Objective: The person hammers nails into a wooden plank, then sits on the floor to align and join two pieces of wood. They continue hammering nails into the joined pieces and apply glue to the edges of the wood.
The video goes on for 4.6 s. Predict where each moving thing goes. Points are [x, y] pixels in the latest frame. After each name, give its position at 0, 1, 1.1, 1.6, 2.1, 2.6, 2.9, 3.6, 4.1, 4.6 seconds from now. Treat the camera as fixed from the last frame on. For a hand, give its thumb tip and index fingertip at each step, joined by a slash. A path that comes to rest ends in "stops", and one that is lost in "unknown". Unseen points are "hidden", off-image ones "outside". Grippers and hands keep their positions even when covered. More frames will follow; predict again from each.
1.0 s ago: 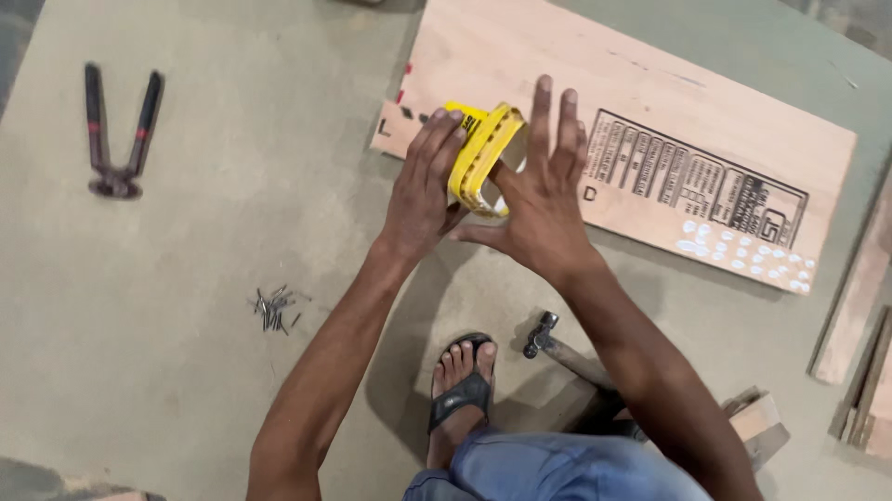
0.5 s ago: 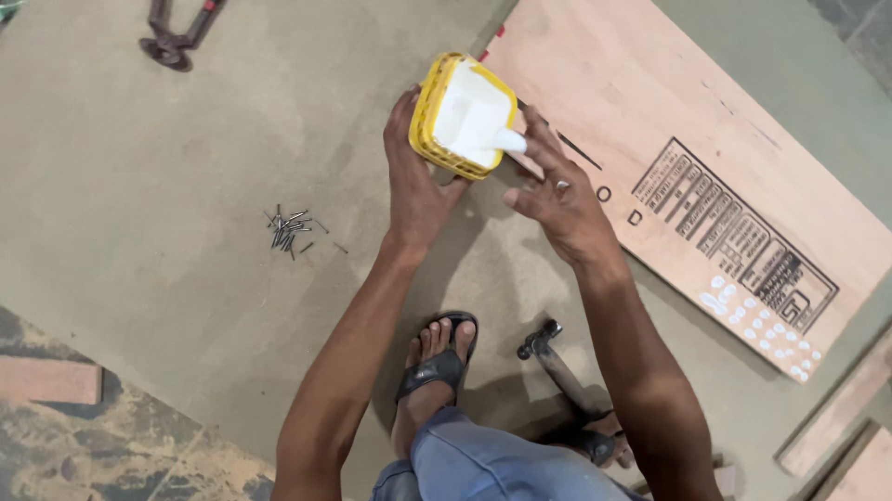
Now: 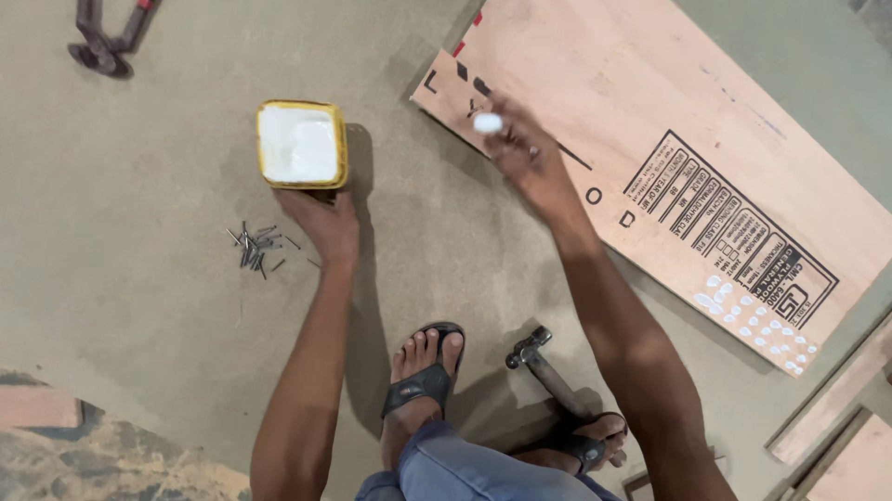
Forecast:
yellow tub of white glue: [302, 146] [297, 148] [297, 148] [297, 148] [297, 148] [297, 148] [297, 148] [393, 148] [390, 125] [291, 136]
left hand: [348, 177]/[275, 165] [421, 131]/[440, 127] [431, 140]/[451, 136] [448, 168]/[468, 159] [443, 168]/[458, 156] [441, 169]/[456, 154] [384, 197]/[348, 191] [396, 181]/[351, 140] [414, 166]/[336, 116] [343, 175]/[279, 167]
right hand: [498, 155]/[485, 115] [481, 111]/[460, 80] [493, 118]/[468, 88] [541, 167]/[511, 122] [566, 200]/[546, 155] [600, 228]/[585, 180] [612, 214]/[614, 161] [414, 253]/[407, 157] [439, 211]/[445, 142] [478, 150]/[456, 120]

